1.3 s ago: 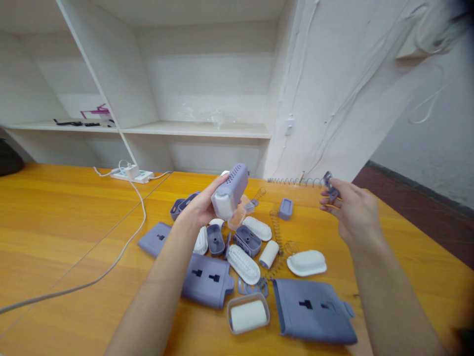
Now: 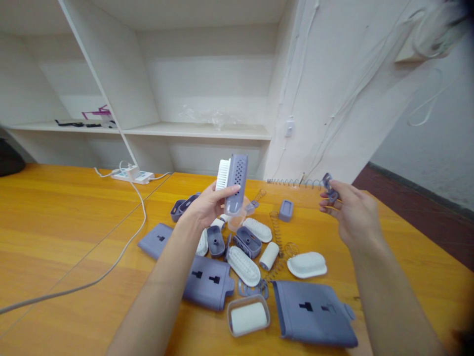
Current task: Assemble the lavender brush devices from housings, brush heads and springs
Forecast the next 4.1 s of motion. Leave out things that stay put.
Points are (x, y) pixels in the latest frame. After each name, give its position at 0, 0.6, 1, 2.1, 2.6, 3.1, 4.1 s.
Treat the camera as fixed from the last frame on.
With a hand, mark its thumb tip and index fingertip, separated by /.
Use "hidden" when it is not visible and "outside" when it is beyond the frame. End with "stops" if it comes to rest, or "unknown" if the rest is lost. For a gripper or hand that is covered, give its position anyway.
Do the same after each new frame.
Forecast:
lavender housing with white brush head: (233, 182) (247, 178) (243, 191) (216, 264) (217, 270) (214, 266) (214, 266)
left hand: (240, 187)/(237, 183) (252, 199)/(233, 166) (251, 208)/(227, 173) (198, 280)/(219, 247) (221, 300)/(227, 245) (275, 228)/(274, 217) (293, 213)/(294, 215)
right hand: (329, 182)/(327, 187) (329, 182)/(326, 187) (330, 182)/(327, 187) (322, 184)/(320, 188) (315, 188)/(319, 183) (313, 191)/(319, 181) (317, 192)/(325, 182)

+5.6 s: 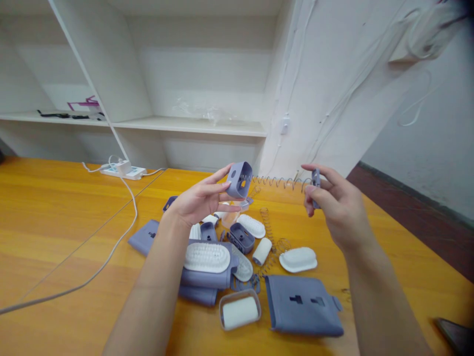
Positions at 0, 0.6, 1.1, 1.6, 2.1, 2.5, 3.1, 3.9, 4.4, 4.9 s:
lavender housing with white brush head: (205, 263) (205, 263) (205, 263) (205, 263) (205, 263) (205, 263) (205, 263) (240, 226) (254, 204) (253, 204)
coil spring with lavender plate: (286, 182) (283, 184) (290, 187) (287, 186) (277, 187) (266, 193) (260, 229) (284, 204) (291, 190) (289, 186)
lavender end cap: (240, 180) (239, 182) (247, 188) (248, 188) (239, 181) (242, 163) (273, 198) (317, 183) (337, 169) (333, 169)
left hand: (230, 185)/(236, 165) (231, 188)/(235, 166) (240, 192)/(243, 172) (242, 194)/(243, 173) (233, 190)/(235, 173) (231, 172)/(222, 157) (266, 211)/(254, 165) (243, 247)/(244, 212) (258, 224)/(249, 193) (258, 224)/(249, 191)
right hand: (305, 186)/(301, 167) (301, 186)/(299, 166) (284, 189)/(288, 182) (283, 182)/(292, 180) (286, 187)/(297, 165) (280, 203)/(271, 191) (273, 208)/(270, 185) (327, 173)/(321, 174) (350, 166)/(345, 160) (341, 169)/(339, 158)

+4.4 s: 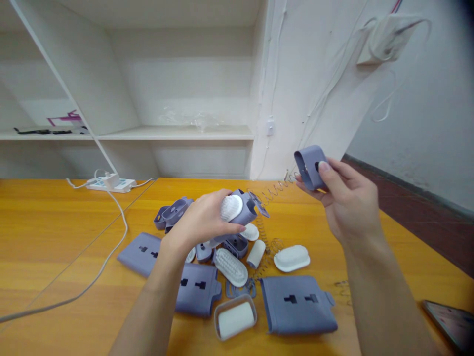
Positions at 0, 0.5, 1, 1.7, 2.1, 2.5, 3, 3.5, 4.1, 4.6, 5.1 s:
lavender end cap: (311, 168) (308, 169) (302, 166) (284, 179) (273, 201) (268, 199) stops
left hand: (245, 227)/(236, 197) (245, 227)/(236, 195) (245, 234)/(239, 204) (250, 230)/(244, 197) (241, 225)/(242, 191) (248, 229)/(247, 196) (244, 225)/(244, 190) (243, 224)/(243, 190) (241, 226)/(244, 194) (242, 226)/(244, 192) (241, 225)/(243, 190)
right hand: (323, 165)/(319, 159) (315, 168)/(314, 157) (307, 171)/(310, 155) (284, 176)/(284, 166) (266, 193)/(264, 183) (263, 191)/(261, 182) (265, 189)/(263, 180) (263, 189)/(260, 182) (262, 192)/(258, 184) (267, 189)/(263, 181) (263, 189)/(259, 183)

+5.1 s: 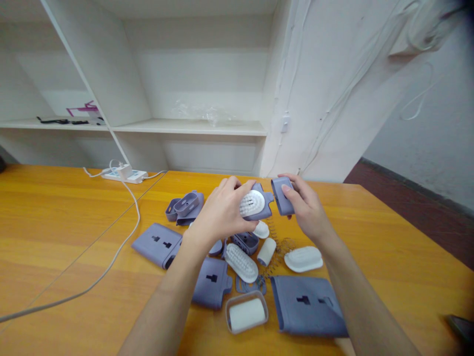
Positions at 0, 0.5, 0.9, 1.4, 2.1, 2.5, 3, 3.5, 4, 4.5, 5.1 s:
lavender housing with white brush head: (253, 203) (254, 205) (257, 206) (256, 205) (258, 208) (257, 207) (257, 207) (255, 206) (258, 204) (263, 204) (263, 208)
right hand: (281, 186)/(275, 180) (280, 188)/(275, 181) (278, 188)/(272, 182) (274, 193)/(276, 184) (276, 194)/(272, 183) (279, 189)/(272, 185) (278, 189)/(273, 186) (276, 190)/(272, 187) (282, 186)/(276, 184) (290, 185)/(286, 179) (273, 191)/(270, 188)

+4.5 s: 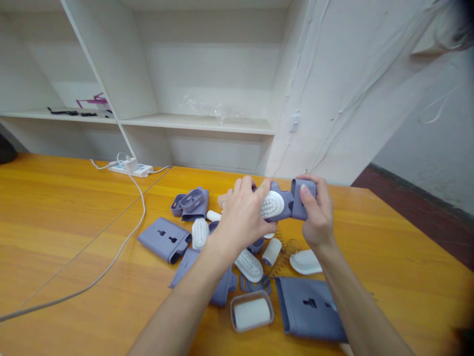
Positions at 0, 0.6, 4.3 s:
lavender housing with white brush head: (273, 205) (272, 209) (252, 190)
lavender end cap: (303, 199) (290, 204) (279, 184)
left hand: (271, 221)/(272, 181) (270, 225)/(277, 186) (252, 208)/(247, 175)
right hand: (304, 186)/(298, 180) (285, 192)/(281, 188) unknown

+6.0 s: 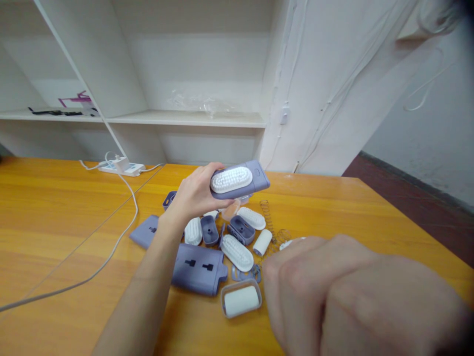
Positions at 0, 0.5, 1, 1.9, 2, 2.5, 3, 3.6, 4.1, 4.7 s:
lavender housing with white brush head: (233, 182) (234, 183) (235, 184) (239, 196) (243, 201) (246, 193) (245, 190) (249, 189) (247, 179) (278, 196)
lavender end cap: (260, 175) (262, 176) (262, 178) (267, 196) (270, 205) (279, 196) (280, 193) (292, 189) (295, 183) (296, 222)
left hand: (232, 200)/(226, 169) (233, 202)/(227, 171) (233, 202)/(227, 172) (236, 216)/(234, 181) (239, 221)/(238, 185) (225, 164)/(227, 180) (220, 158)/(216, 181) (215, 160)/(212, 182) (209, 162)/(211, 173) (230, 186)/(225, 176)

